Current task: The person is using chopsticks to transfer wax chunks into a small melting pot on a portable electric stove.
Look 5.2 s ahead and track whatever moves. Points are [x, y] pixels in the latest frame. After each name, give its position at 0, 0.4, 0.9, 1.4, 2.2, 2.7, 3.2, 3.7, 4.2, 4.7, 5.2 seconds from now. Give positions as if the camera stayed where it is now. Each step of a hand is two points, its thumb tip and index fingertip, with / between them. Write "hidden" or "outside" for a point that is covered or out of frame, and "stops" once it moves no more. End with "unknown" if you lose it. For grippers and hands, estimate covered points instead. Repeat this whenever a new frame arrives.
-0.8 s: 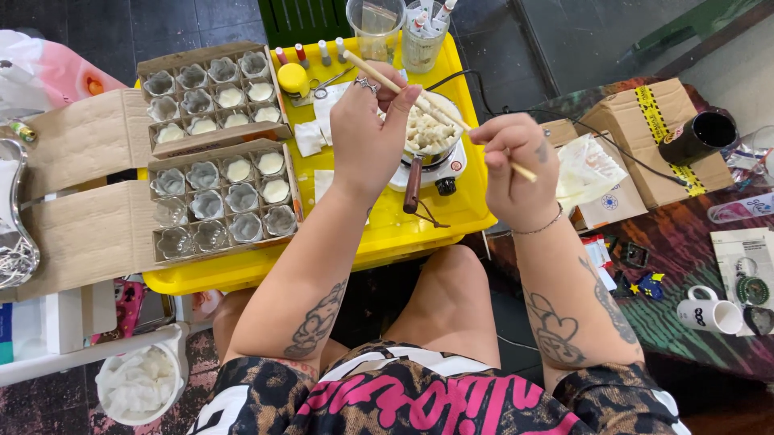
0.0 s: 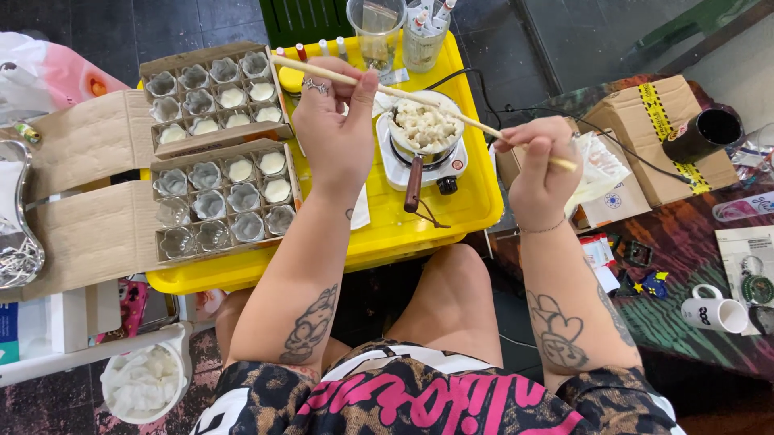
wooden chopstick: [354, 81] [341, 99] [342, 104] [341, 110] [355, 118] [358, 120] [388, 119] [446, 137] [505, 57] [468, 37] [478, 45]
wooden chopstick: [505, 137] [504, 128] [530, 127] [504, 125] [511, 121] [546, 113] [473, 116] [452, 139] [508, 61] [471, 38] [482, 47]
left hand: [372, 72]/[357, 80] [340, 85]/[333, 94] [342, 92]/[333, 100] [336, 100]/[327, 104] [345, 108]/[338, 114] [349, 112]/[342, 115] [395, 108]/[394, 90] [435, 141]/[441, 117] [407, 150]/[407, 132] [436, 177]/[432, 191] [429, 175]/[437, 188]
right hand: [539, 139]/[521, 137] [562, 124]/[540, 129] [595, 123]/[581, 126] [558, 116]/[545, 121] [577, 108]/[563, 115] [622, 102]/[605, 106] [452, 142]/[463, 98] [424, 151]/[438, 136] [521, 36]/[516, 33] [460, 2]/[466, 9] [456, 5]/[468, 47]

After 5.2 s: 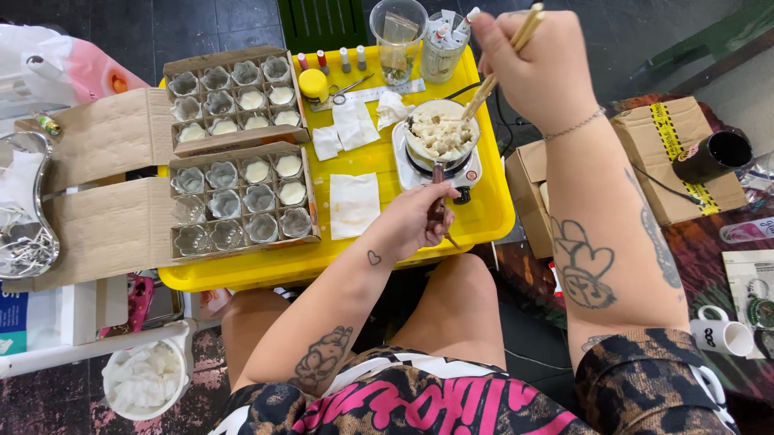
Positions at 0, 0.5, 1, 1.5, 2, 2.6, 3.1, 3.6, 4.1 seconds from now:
wooden chopstick: [502, 63] [512, 70] [413, 51] [439, 61] [545, 112] [519, 117] [504, 131] stops
wooden chopstick: [505, 65] [514, 74] [416, 52] [442, 62] [548, 107] [521, 116] [506, 128] stops
left hand: [444, 186]/[451, 200] [449, 182]/[459, 196] [458, 186]/[464, 200] [457, 188]/[462, 201] [454, 187]/[460, 198] [443, 183]/[460, 199] [444, 183]/[459, 199] [443, 183]/[459, 199] [427, 188]/[451, 206]
right hand: [483, 24]/[491, 64] [534, 16]/[508, 66] [383, 5]/[393, 24] outside/[425, 20] [611, 68]/[565, 101] [580, 104]/[557, 110] [551, 114]/[542, 118] [582, 116]/[546, 119] [542, 117]/[538, 128]

